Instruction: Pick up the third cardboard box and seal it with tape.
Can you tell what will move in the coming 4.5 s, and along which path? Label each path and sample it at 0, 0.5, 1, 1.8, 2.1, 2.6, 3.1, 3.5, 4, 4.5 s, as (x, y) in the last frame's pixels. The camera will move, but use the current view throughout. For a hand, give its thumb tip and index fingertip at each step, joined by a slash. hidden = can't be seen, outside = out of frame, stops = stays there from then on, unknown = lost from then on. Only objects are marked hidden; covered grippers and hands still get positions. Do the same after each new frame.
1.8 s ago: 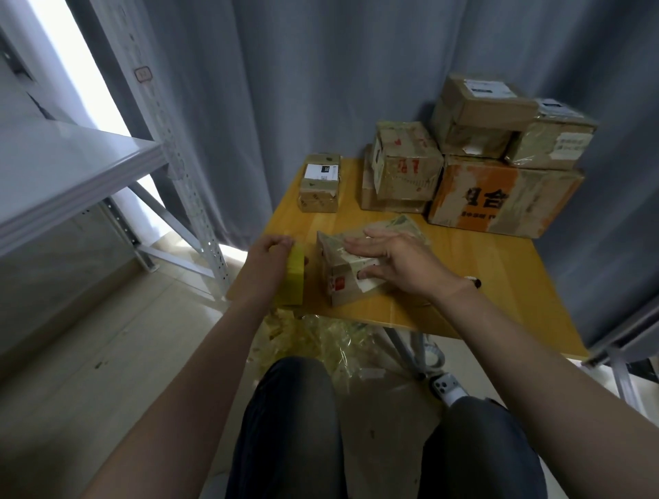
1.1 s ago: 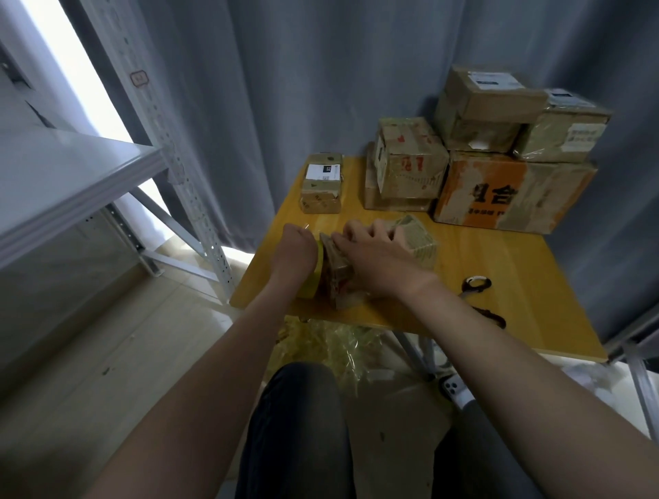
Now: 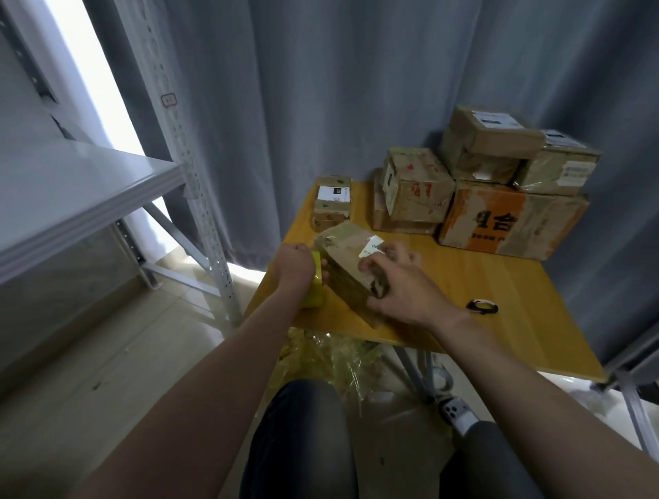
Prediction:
small cardboard box with red and white sticker: (355, 265) (339, 172) (330, 175) (336, 177) stops
worn cardboard box with red print and white shipping label: (417, 185) (417, 185) (417, 185) (413, 177) (409, 183) (420, 264) (384, 250) (402, 252) (402, 252) (389, 252)
yellow roll of packing tape: (313, 279) (317, 266) (321, 254) (323, 260) (323, 262) (320, 266) (285, 239) (351, 249) (381, 255) (364, 268)
black-handled scissors: (476, 312) (476, 312) (476, 312) (476, 312) (476, 312) (476, 312) (476, 312) (474, 324) (499, 299) (533, 298)
right hand: (363, 303)/(362, 271) (328, 180)/(343, 167) (309, 177)/(328, 171) (392, 191)/(412, 173) (411, 174)/(424, 165) (478, 224)/(482, 228) (442, 237)/(424, 263) (444, 275)/(448, 281) (495, 283)/(492, 287) (412, 272)/(411, 224)

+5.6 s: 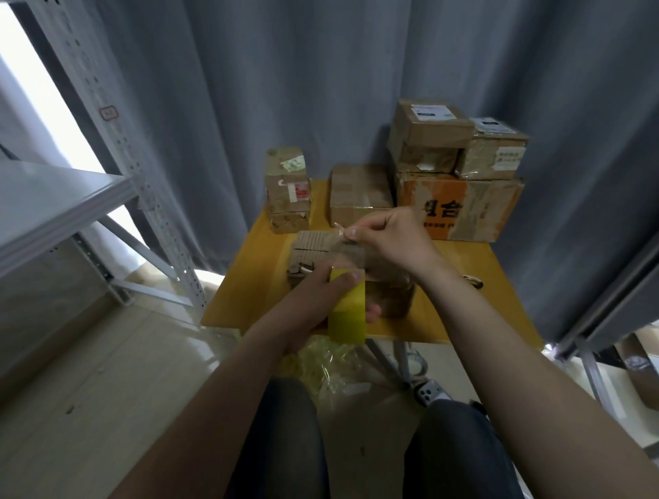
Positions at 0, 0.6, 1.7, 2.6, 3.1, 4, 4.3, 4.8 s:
worn cardboard box with red print and white shipping label: (351, 268) (351, 268) (351, 268) (345, 273) (347, 273) (354, 277) (357, 278) (335, 282)
yellow roll of packing tape: (347, 307) (347, 361) (355, 349) (357, 353) (356, 352) (347, 360) (363, 350) (370, 284)
left hand: (362, 273)/(356, 267) (360, 310)/(366, 316) (353, 296)/(362, 314) (358, 298)/(364, 316) (363, 292)/(365, 311) (322, 274)/(315, 234) (337, 301)/(347, 241) (330, 259)/(322, 261)
right hand: (347, 229)/(346, 232) (358, 193)/(356, 196) (333, 224)/(342, 203) (318, 231)/(344, 250) (330, 223)/(349, 245) (349, 323)/(363, 352) (360, 316)/(359, 323) (375, 272)/(367, 273)

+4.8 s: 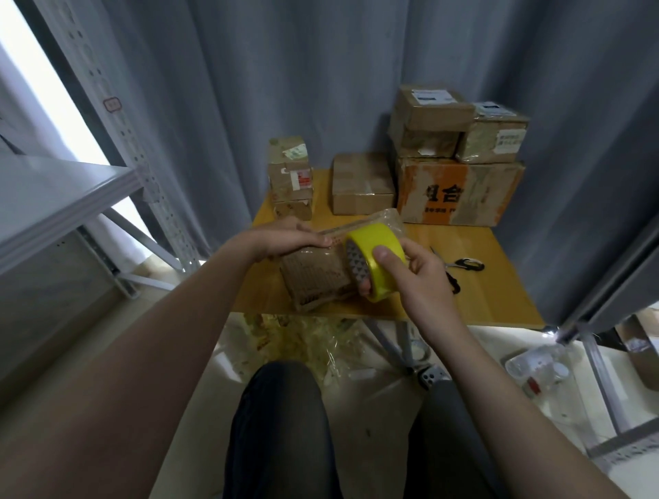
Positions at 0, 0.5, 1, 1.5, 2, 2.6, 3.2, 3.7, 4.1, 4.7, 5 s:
worn cardboard box with red print and white shipping label: (340, 263) (331, 269) (347, 257) (344, 256) (346, 256) (345, 256) (344, 264) (333, 258) (332, 262) (340, 247) (344, 249)
yellow roll of packing tape: (374, 262) (353, 229) (373, 293) (368, 298) (369, 296) (370, 302) (382, 271) (346, 213) (344, 210) (373, 267) (371, 292)
left hand: (334, 242)/(326, 245) (343, 273)/(319, 218) (344, 275)/(323, 216) (345, 274)/(337, 217) (339, 264)/(358, 233) (344, 269)/(363, 239) (348, 252)/(353, 230) (345, 277)/(319, 213) (342, 270)/(312, 213) stops
right hand: (379, 250)/(371, 252) (353, 212)/(348, 237) (370, 258)/(363, 290) (366, 268)/(363, 295) (364, 264)/(360, 291) (363, 273)/(359, 298) (383, 232)/(372, 261) (345, 200)/(345, 222) (340, 188)/(340, 218) (365, 229)/(367, 252) (360, 264)/(363, 286)

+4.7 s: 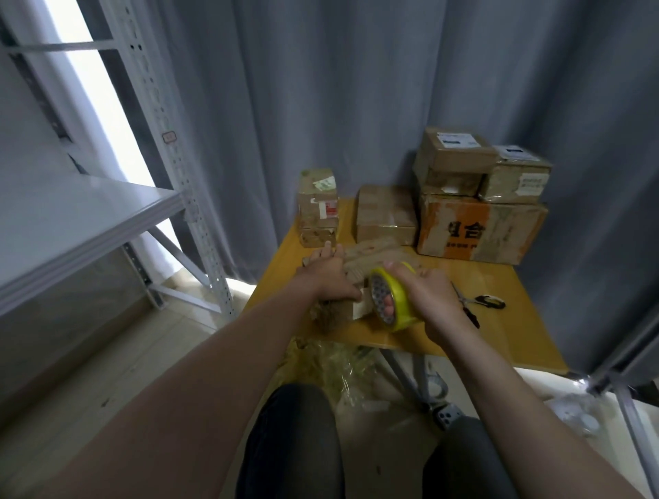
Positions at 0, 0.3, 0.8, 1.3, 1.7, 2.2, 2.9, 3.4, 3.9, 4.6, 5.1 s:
yellow roll of packing tape: (393, 297) (389, 322) (391, 324) (391, 324) (391, 324) (389, 314) (366, 239) (368, 242) (381, 293) (378, 317) (383, 321)
left hand: (363, 297)/(340, 242) (363, 299)/(341, 243) (363, 297)/(339, 242) (367, 294)/(343, 243) (363, 289)/(339, 244) (362, 291)/(340, 252) (344, 266)/(342, 247) (361, 288)/(334, 240) stops
right hand: (387, 262)/(388, 284) (381, 294)/(383, 316) (354, 271)/(357, 261) (337, 252)/(339, 244) (357, 268)/(350, 274) (379, 303)/(387, 321) (366, 230)/(360, 244) (357, 211)/(356, 235) (373, 261)/(369, 280) (365, 281)/(382, 255) (330, 250)/(344, 237)

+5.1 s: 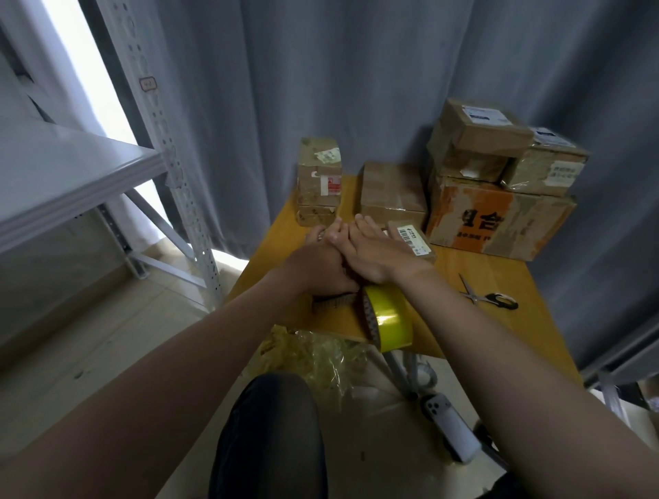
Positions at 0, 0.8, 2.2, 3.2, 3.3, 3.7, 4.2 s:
worn cardboard box with red print and white shipping label: (370, 260) (372, 266) (365, 280) (380, 272) (379, 271) (374, 271) (381, 272)
yellow roll of packing tape: (386, 317) (381, 311) (391, 262) (394, 345) (394, 345) (394, 345) (391, 336)
left hand: (367, 284)/(353, 222) (364, 285)/(341, 226) (369, 296)/(346, 230) (357, 294)/(346, 229) (356, 288)/(346, 230) (372, 291)/(348, 230) (366, 296)/(351, 226)
right hand: (334, 234)/(349, 219) (376, 300)/(389, 263) (383, 219)/(376, 249) (345, 294)/(360, 263) (342, 277)/(358, 252) (342, 252)/(349, 235) (373, 325)/(377, 279)

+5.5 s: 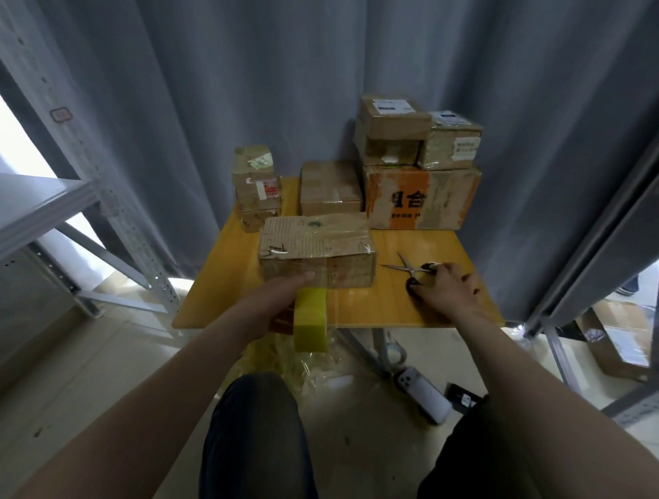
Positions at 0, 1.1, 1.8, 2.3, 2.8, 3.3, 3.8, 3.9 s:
worn cardboard box with red print and white shipping label: (317, 250) (317, 250) (317, 250) (317, 250) (294, 251) (298, 248) (322, 252) (317, 252)
yellow roll of packing tape: (310, 319) (309, 319) (301, 343) (309, 338) (259, 312) (265, 320) (266, 325) (276, 320)
black-handled scissors: (416, 274) (353, 279) (369, 302) (412, 289) (413, 274) stops
left hand: (316, 272)/(314, 294) (323, 285)/(326, 294) (326, 311)/(327, 318) (334, 299)/(338, 309) (281, 268)/(288, 278) (283, 285)/(288, 290) (283, 284)/(290, 292) (294, 282)/(300, 285)
right hand: (409, 284)/(433, 278) (348, 287)/(352, 288) (373, 326)/(376, 307) (409, 277)/(415, 269) (295, 250)/(287, 230) (294, 264)/(282, 225) (323, 267)/(312, 226) (303, 259)/(300, 223)

